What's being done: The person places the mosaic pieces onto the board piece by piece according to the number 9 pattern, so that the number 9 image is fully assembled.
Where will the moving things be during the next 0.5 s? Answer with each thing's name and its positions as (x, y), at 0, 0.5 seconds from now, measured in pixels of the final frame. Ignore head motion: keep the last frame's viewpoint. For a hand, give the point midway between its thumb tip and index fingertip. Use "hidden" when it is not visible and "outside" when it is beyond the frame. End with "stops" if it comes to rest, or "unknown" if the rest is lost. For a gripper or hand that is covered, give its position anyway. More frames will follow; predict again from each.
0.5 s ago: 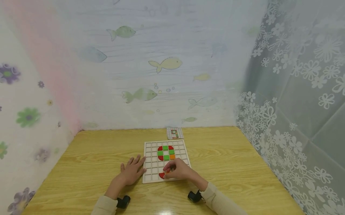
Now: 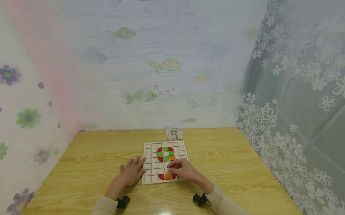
right hand: (167, 169) (178, 161)

